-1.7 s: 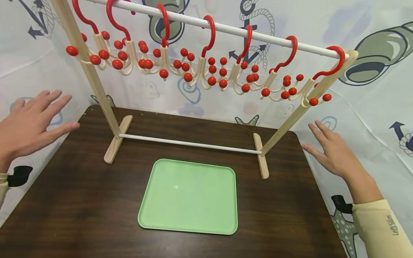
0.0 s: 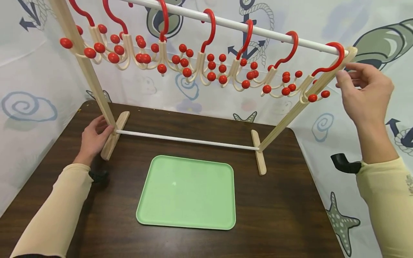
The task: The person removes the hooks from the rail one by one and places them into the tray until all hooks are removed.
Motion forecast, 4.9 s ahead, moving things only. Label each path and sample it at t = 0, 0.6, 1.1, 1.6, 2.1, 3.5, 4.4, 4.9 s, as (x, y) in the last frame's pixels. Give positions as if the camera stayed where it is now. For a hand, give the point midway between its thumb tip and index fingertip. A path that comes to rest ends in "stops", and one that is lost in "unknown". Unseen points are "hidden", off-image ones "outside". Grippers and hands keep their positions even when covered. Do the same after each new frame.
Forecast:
cream multi-prong hanger with red hook: (308, 82) (307, 82) (315, 79) (326, 79) (292, 142) (223, 171) stops
right hand: (337, 66) (327, 62) (335, 53) (356, 53) (308, 124) (222, 171) (239, 155) (289, 86)

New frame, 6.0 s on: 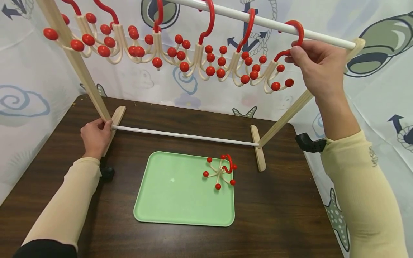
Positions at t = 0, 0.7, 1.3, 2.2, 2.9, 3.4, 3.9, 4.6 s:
cream multi-prong hanger with red hook: (272, 68) (284, 66) (289, 121) (219, 194) (218, 196) (217, 194) stops
right hand: (286, 47) (307, 35) (312, 98) (219, 192) (217, 198) (217, 199) (224, 194) (246, 155)

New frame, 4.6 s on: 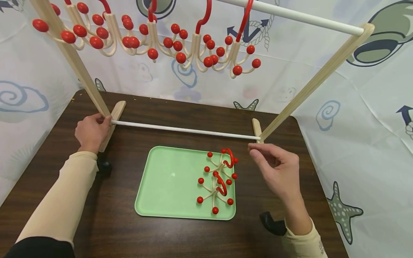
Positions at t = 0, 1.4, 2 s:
cream multi-prong hanger with red hook: (235, 51) (232, 49) (244, 45)
right hand: (247, 151) (230, 17) (245, 7)

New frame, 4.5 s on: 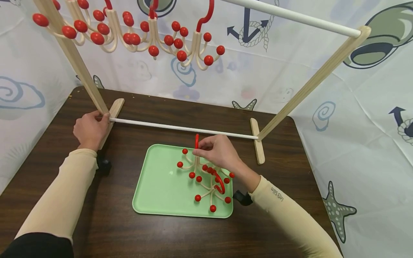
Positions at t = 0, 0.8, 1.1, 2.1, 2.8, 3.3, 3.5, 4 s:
right hand: (190, 153) (197, 164) (199, 165) (215, 145) (220, 53) (204, 16) (197, 13) (199, 12)

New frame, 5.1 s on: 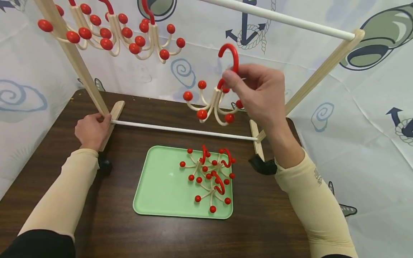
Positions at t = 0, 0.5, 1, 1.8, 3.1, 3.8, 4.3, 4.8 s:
cream multi-prong hanger with red hook: (216, 97) (195, 166) (186, 185) (192, 189) stops
right hand: (218, 76) (189, 160) (179, 183) (190, 189) (203, 171) (168, 36) (136, 5) (138, 6)

